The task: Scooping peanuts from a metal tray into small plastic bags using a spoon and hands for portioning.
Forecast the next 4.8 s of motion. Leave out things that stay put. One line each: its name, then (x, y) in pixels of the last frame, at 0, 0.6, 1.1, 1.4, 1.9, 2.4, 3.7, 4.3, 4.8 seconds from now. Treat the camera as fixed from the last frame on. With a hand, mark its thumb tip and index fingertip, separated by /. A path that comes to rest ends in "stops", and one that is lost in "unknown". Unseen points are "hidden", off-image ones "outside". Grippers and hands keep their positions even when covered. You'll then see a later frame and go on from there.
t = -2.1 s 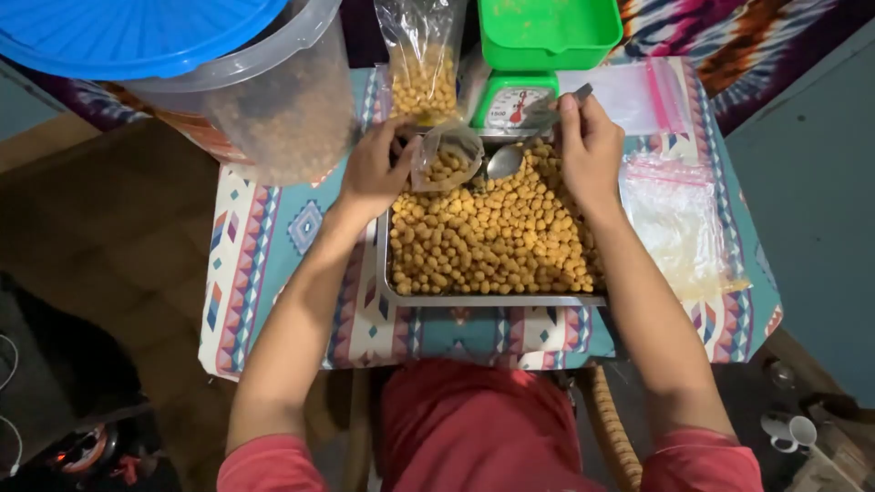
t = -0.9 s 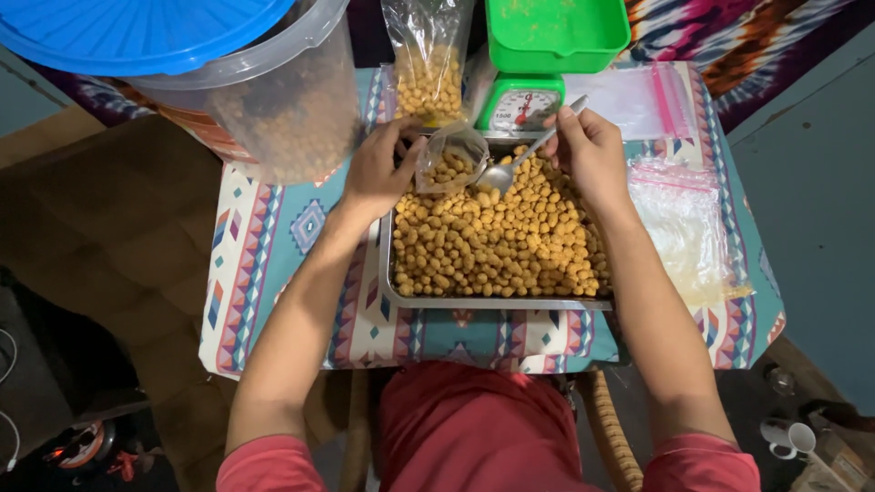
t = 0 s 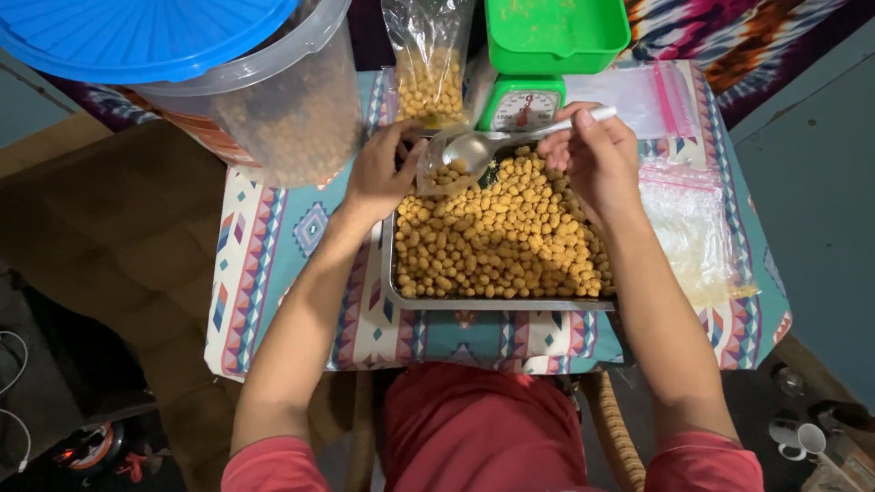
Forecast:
metal spoon: (528, 135) (574, 112) (521, 150) (531, 156) (538, 144) (582, 114) (533, 163) (531, 135) (540, 138)
right hand: (584, 112)/(559, 113) (626, 89)/(601, 92) (536, 127)/(524, 147) (562, 116)/(542, 131) (585, 111)/(558, 116) (634, 86)/(609, 93) (557, 114)/(542, 135) (587, 113)/(563, 113) (570, 107)/(554, 118)

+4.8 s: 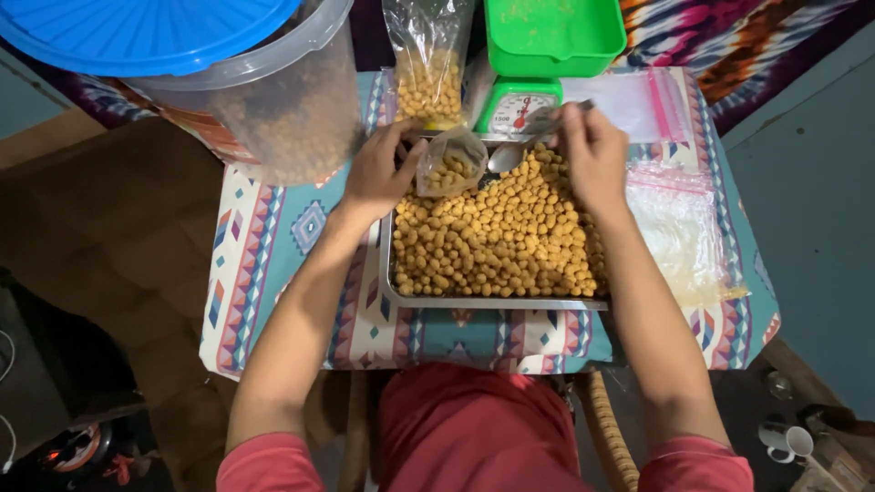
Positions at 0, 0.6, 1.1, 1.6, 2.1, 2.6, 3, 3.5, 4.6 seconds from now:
metal spoon: (536, 138) (531, 154) (532, 161) (533, 136) (574, 116) (525, 152) (513, 176) (492, 197) (492, 207)
small open plastic bag of peanuts: (451, 164) (451, 164) (451, 164) (452, 165) (452, 165) (451, 166) (443, 133) (438, 113) (451, 129)
left hand: (425, 144)/(420, 125) (425, 144)/(420, 127) (425, 144)/(421, 129) (423, 144)/(420, 131) (426, 140)/(423, 126) (434, 212)/(434, 151) (432, 148)/(418, 156) (425, 124)/(417, 137) (423, 136)/(433, 137)
right hand: (566, 107)/(551, 118) (564, 116)/(545, 135) (561, 112)/(542, 133) (589, 122)/(566, 115) (631, 91)/(604, 95) (539, 137)/(527, 142) (520, 190)/(506, 180) (497, 208)/(489, 202) (516, 230)/(494, 217)

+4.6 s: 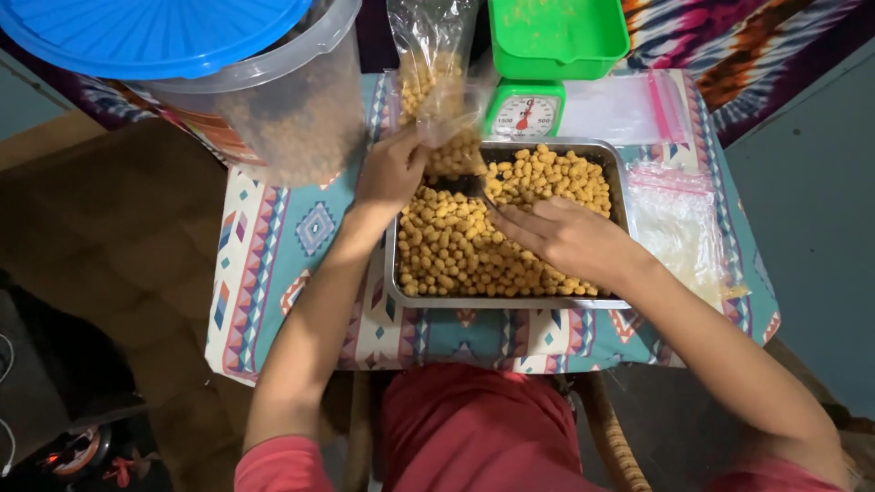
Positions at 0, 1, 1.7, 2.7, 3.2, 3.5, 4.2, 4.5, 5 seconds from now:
metal spoon: (495, 209) (562, 184) (557, 174) (527, 203) (538, 196) (543, 192) (555, 184) (548, 186) (537, 192)
small open plastic bag of peanuts: (454, 133) (461, 162) (459, 161) (470, 181) (477, 180) (476, 178) (467, 184) (471, 182) (474, 174)
left hand: (426, 139)/(436, 141) (453, 184)/(446, 156) (458, 172)/(432, 118) (446, 155)/(450, 148) (458, 165)/(460, 154) (453, 160)/(456, 149) (420, 192)/(458, 154) (448, 205)/(452, 154) (451, 193)/(448, 152)
right hand: (519, 232)/(497, 219) (591, 167)/(574, 177) (594, 135)/(571, 152) (504, 216)/(498, 208) (505, 214)/(495, 201) (505, 215)/(487, 197) (574, 162)/(566, 183) (577, 150)/(557, 170) (567, 158)/(550, 178)

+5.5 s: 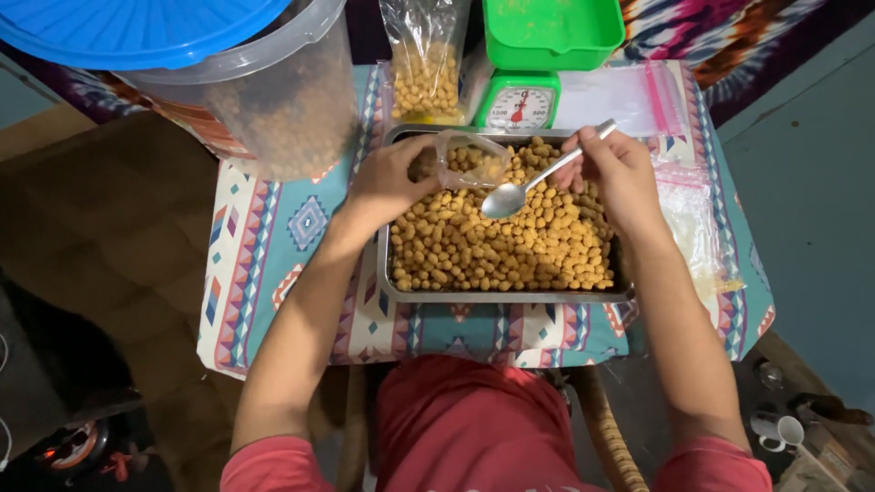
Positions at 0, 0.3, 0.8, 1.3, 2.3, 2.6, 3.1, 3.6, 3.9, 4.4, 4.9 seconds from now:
metal spoon: (547, 172) (542, 166) (530, 178) (547, 137) (527, 170) (526, 170) (546, 163) (565, 124) (568, 141) (517, 172) (527, 173)
right hand: (587, 130)/(565, 149) (575, 133)/(556, 149) (566, 142)/(544, 159) (603, 102)/(574, 114) (551, 131)/(534, 153) (554, 129)/(535, 150) (590, 122)/(566, 136) (634, 133)/(603, 126) (617, 114)/(584, 127) (538, 142)/(523, 165) (554, 132)/(535, 154)

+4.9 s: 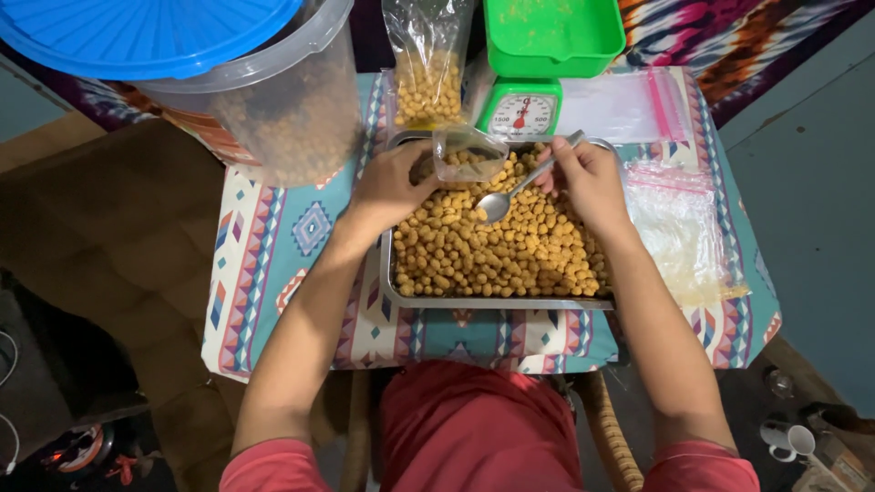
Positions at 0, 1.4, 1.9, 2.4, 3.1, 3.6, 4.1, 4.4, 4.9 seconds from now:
metal spoon: (529, 179) (538, 174) (528, 185) (525, 182) (542, 172) (547, 154) (534, 151) (565, 133) (530, 177)
right hand: (556, 138)/(537, 160) (558, 138)/(541, 149) (549, 143)/(536, 168) (549, 143)/(531, 164) (580, 130)/(555, 147) (601, 134)/(575, 139) (562, 151)/(556, 146) (612, 136)/(596, 129) (547, 152)/(533, 166)

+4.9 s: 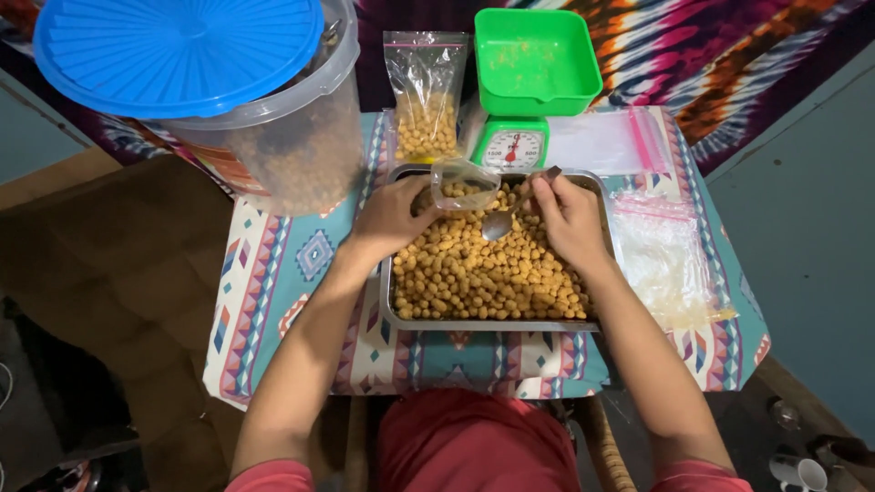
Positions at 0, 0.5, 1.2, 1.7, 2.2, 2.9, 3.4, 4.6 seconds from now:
metal spoon: (521, 205) (517, 213) (520, 211) (531, 201) (534, 154) (532, 199) (518, 196) (530, 197)
small open plastic bag of peanuts: (463, 187) (464, 186) (464, 187) (465, 187) (463, 186) (442, 175) (446, 181) (453, 179)
left hand: (447, 206)/(438, 182) (448, 204)/(438, 182) (445, 212)/(438, 183) (443, 211)/(436, 182) (445, 212)/(435, 183) (432, 171)/(424, 191) (447, 217)/(428, 194) (444, 195)/(439, 189)
right hand: (536, 182)/(524, 195) (526, 180)/(521, 205) (539, 175)/(524, 193) (560, 163)/(542, 174) (573, 159)/(554, 154) (551, 171)/(541, 180) (530, 182)/(530, 197) (557, 161)/(539, 175)

